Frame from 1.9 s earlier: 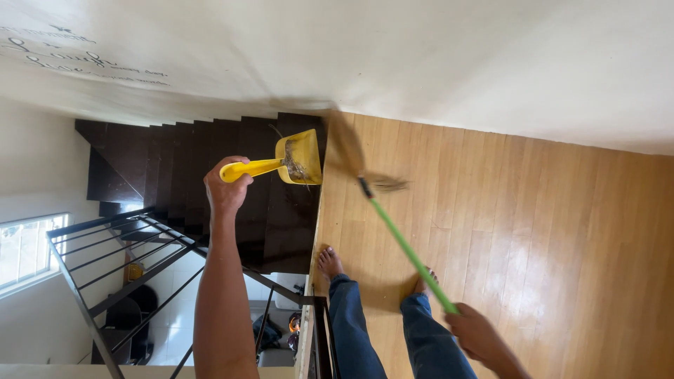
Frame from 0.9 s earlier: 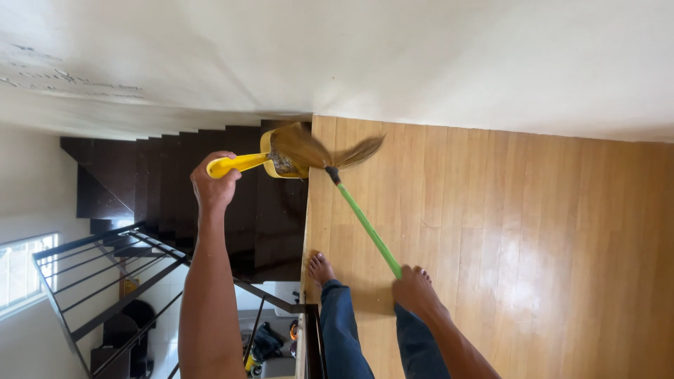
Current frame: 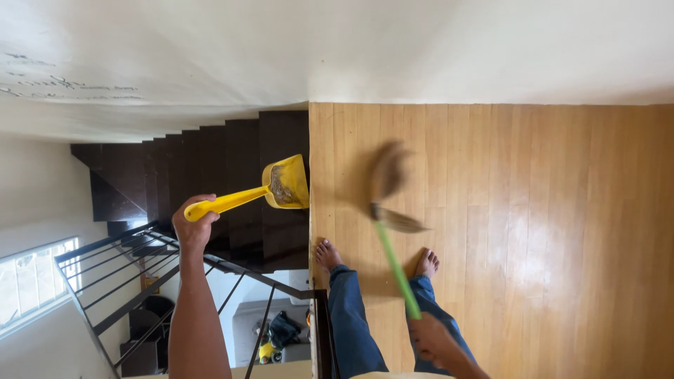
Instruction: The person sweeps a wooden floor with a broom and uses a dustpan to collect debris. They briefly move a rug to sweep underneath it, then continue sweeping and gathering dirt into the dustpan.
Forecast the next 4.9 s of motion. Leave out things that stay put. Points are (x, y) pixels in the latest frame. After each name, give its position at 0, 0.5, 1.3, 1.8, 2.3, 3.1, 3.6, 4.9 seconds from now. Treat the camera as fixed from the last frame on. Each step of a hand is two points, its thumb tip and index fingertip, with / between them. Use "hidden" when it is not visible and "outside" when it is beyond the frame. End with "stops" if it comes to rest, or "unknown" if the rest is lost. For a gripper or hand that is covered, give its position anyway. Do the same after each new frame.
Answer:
yellow long-handled dustpan: (263, 191) (254, 180) (259, 164) (253, 159) (258, 155) (369, 207) (393, 310) (420, 367)
straw broom with green handle: (379, 226) (407, 202) (344, 176) (421, 185) (432, 171) (471, 157) (470, 199) (427, 237)
left hand: (217, 209)/(212, 197) (206, 203)/(199, 191) (219, 193)/(209, 179) (220, 183)/(208, 170) (163, 203)/(147, 197) (284, 302)/(277, 294) outside outside
right hand: (418, 319)/(416, 324) (485, 322)/(476, 320) (430, 269)/(428, 269) (433, 266)/(440, 261) (526, 304)/(519, 289) (521, 236)/(515, 233) (475, 263)/(477, 263) (503, 365)/(488, 348)

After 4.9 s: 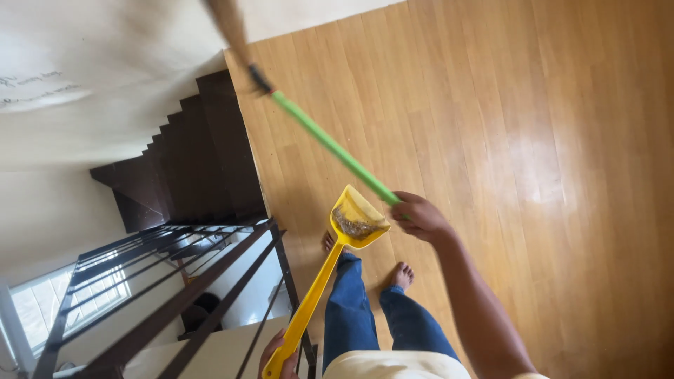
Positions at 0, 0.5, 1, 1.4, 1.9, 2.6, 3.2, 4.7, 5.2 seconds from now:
yellow long-handled dustpan: (339, 245) (348, 263) (355, 278) (382, 302) (358, 302) outside outside (344, 265) (394, 192)
straw broom with green handle: (279, 98) (593, 235) (358, 174) (539, 267) (407, 239) outside (449, 347) (568, 252) (552, 225)
right hand: (393, 213)/(383, 203) (591, 314)/(591, 320) (450, 268)/(441, 250) outside (446, 354)/(448, 350) outside outside outside (557, 290)/(561, 291)

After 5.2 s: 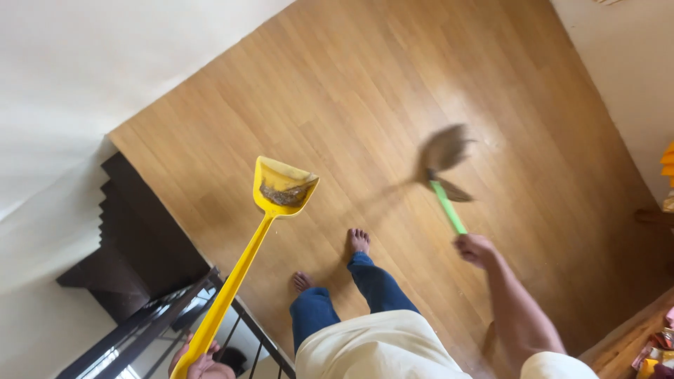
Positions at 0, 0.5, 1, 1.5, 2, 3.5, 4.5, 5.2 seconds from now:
yellow long-handled dustpan: (269, 218) (205, 219) (160, 241) (140, 223) (190, 180) (71, 234) (71, 240) (38, 228)
straw broom with green handle: (436, 186) (319, 111) (80, 178) (224, 80) (260, 52) (11, 188) outside outside
left hand: (195, 351)/(190, 350) (163, 353)/(156, 351) (139, 344)/(130, 343) (115, 331)/(110, 330) (149, 307)/(151, 293) (99, 341)/(88, 345) (88, 325)/(75, 329) (57, 312)/(37, 311)
right hand: (458, 241)/(460, 241) (381, 202)/(382, 194) (178, 182)/(175, 181) (327, 138)/(323, 120) (299, 92)/(306, 94) (108, 188)/(113, 177) (25, 238)/(36, 235) (81, 180)/(92, 178)

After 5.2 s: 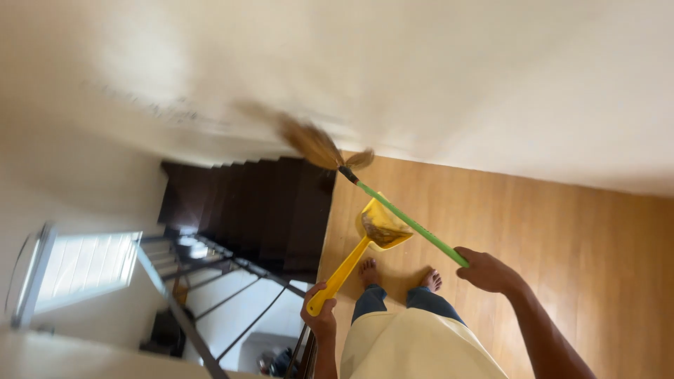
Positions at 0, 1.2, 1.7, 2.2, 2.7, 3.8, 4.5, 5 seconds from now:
yellow long-handled dustpan: (365, 241) (515, 277) (526, 267) (602, 241) (667, 202) outside (662, 181) (662, 181)
straw broom with green handle: (361, 186) (600, 352) (602, 365) (649, 356) (672, 273) outside outside (666, 199)
left hand: (334, 297)/(324, 287) (520, 291)/(522, 276) (601, 280)/(607, 265) outside outside outside outside outside
right hand: (461, 272)/(454, 267) outside outside outside outside outside outside outside

